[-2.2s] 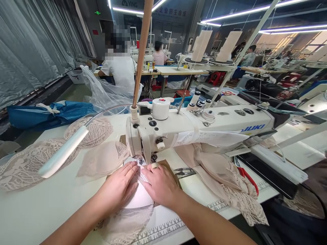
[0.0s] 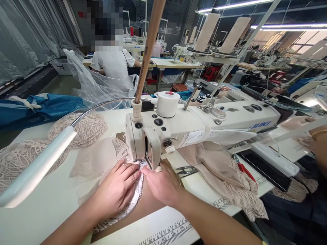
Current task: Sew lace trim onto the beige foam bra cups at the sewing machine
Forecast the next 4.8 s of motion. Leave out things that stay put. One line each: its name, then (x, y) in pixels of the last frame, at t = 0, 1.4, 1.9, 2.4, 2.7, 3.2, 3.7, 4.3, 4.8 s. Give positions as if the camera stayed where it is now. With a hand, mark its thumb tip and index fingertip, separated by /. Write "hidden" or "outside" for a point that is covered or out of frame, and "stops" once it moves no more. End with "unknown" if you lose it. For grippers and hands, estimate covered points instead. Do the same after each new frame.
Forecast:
beige foam bra cup with lace: (131, 196) (121, 181) (121, 180) (122, 185) (121, 184) (121, 182) (122, 181) (119, 174) (118, 169)
left hand: (135, 183)/(146, 174) (124, 174)/(123, 178) (126, 174)/(124, 176) (129, 175)/(137, 173) (131, 180)/(142, 173) (129, 182)/(143, 171) (129, 179)/(142, 171) (134, 174)/(138, 172) (127, 194)/(127, 190)
right hand: (150, 175)/(141, 172) (140, 186)/(143, 185) (144, 183)/(144, 183) (144, 182)/(143, 182) (147, 179)/(143, 179) (150, 176)/(142, 171) (151, 177)/(143, 174) (151, 176)/(143, 174) (150, 178)/(145, 180)

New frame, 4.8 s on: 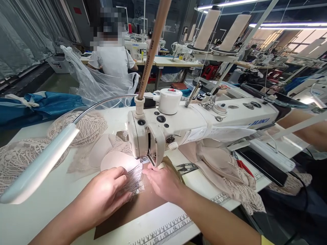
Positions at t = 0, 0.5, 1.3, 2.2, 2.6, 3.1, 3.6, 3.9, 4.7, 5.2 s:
beige foam bra cup with lace: (120, 167) (121, 171) (119, 164) (118, 164) (117, 163) (118, 162) (118, 161) (118, 160) (115, 157) (110, 163)
left hand: (129, 190)/(129, 187) (123, 186)/(117, 195) (132, 184)/(143, 173) (130, 185)/(141, 181) (130, 187)/(144, 185) (130, 187)/(144, 186) (136, 176)/(142, 170) (135, 176)/(142, 170) (132, 170)/(137, 170) (132, 174)/(133, 165)
right hand: (151, 175)/(146, 177) (150, 180)/(139, 182) (154, 179)/(144, 176) (153, 184)/(141, 185) (153, 184)/(145, 187) (152, 186)/(143, 188) (151, 186)/(149, 188) (153, 182)/(148, 183) (154, 174)/(142, 168) (154, 170)/(143, 167)

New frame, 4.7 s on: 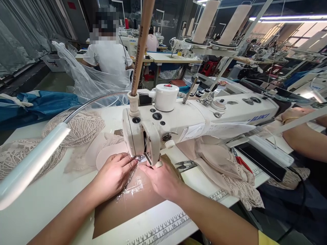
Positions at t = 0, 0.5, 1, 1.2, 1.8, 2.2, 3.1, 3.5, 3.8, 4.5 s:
beige foam bra cup with lace: (112, 157) (107, 163) (99, 174) (100, 174) (98, 175) (98, 173) (95, 171) (95, 168) (94, 166) (118, 198)
left hand: (130, 169)/(135, 169) (130, 173)/(131, 164) (137, 188)/(142, 177) (130, 187)/(128, 196) (133, 178)/(130, 188) (136, 182)/(142, 172) (129, 174)/(138, 169) (126, 169)/(135, 163) (124, 165)/(131, 158) (125, 237)/(139, 231)
right hand: (153, 172)/(140, 167) (152, 169)/(142, 166) (153, 171)/(146, 171) (151, 174)/(143, 171) (141, 186)/(147, 187) (144, 185)/(149, 189) (144, 181)/(144, 179) (141, 179)/(140, 173) (141, 180)/(138, 169) (192, 171)/(182, 170)

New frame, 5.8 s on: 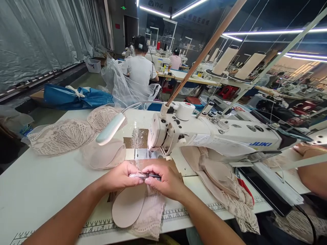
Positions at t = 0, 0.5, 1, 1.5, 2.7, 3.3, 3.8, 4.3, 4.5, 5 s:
beige foam bra cup with lace: (133, 204) (135, 203) (134, 206) (142, 208) (142, 213) (142, 213) (140, 210) stops
metal thread snips: (148, 176) (148, 168) (149, 172) (151, 178) (146, 178) (147, 175) (150, 178) (151, 178) (150, 178) (151, 170)
left hand: (145, 180)/(130, 184) (147, 180)/(136, 186) (134, 180)/(141, 170) (134, 194)/(132, 189) (146, 180)/(135, 190) (147, 182)/(143, 191) (146, 179)/(143, 185) (146, 178)/(143, 182) (145, 178)/(143, 182) (145, 180)/(138, 189)
right hand: (146, 180)/(140, 175) (146, 174)/(143, 168) (144, 181)/(144, 175) (145, 182)/(143, 184) (145, 179)/(142, 181) (147, 174)/(146, 179) (148, 181)/(146, 178) (148, 181)/(145, 179) (147, 180)/(144, 179) (152, 170)/(150, 172)

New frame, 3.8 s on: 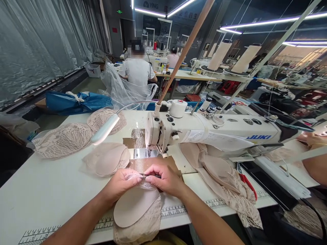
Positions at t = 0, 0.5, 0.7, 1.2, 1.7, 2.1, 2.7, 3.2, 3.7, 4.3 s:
beige foam bra cup with lace: (136, 206) (136, 203) (136, 203) (137, 205) (145, 201) (153, 205) stops
beige foam bra cup with lace: (108, 158) (108, 158) (108, 158) (108, 158) (110, 172) (117, 191) (117, 197) (120, 196) (122, 197) (114, 188)
metal thread snips: (148, 176) (148, 176) (148, 175) (149, 168) (144, 197) (149, 167) (146, 168) (147, 171) (143, 171) (144, 178)
left hand: (144, 177)/(142, 183) (143, 176)/(142, 180) (143, 176)/(141, 180) (143, 178)/(137, 187) (123, 157)/(122, 150) (133, 159)/(129, 165) (139, 171)/(134, 176) (139, 171)/(136, 175) (141, 173)/(135, 177) (123, 168)/(119, 173)
right hand: (146, 179)/(144, 177) (146, 179)/(143, 177) (145, 178)/(142, 177) (149, 168)/(148, 170) (153, 194)/(152, 197) (142, 176)/(140, 168) (141, 171)/(140, 174) (143, 174)/(139, 169) (143, 172)/(139, 172) (138, 179)/(141, 184)

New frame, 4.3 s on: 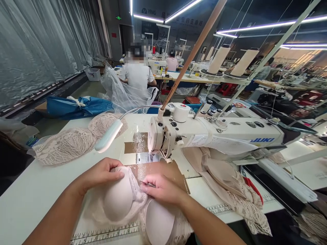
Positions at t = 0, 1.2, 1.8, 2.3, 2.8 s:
beige foam bra cup with lace: (119, 197) (126, 202) (126, 203) (126, 204) (120, 209)
metal thread snips: (148, 184) (148, 176) (146, 174) (154, 169) (180, 192)
left hand: (126, 174)/(122, 179) (143, 178)/(136, 184) (144, 178)/(136, 184) (139, 171)/(142, 179) (119, 158)/(132, 170)
right hand: (142, 186)/(145, 190) (143, 179)/(141, 175) (145, 177)/(143, 176) (153, 173)/(153, 172) (172, 193)/(179, 200)

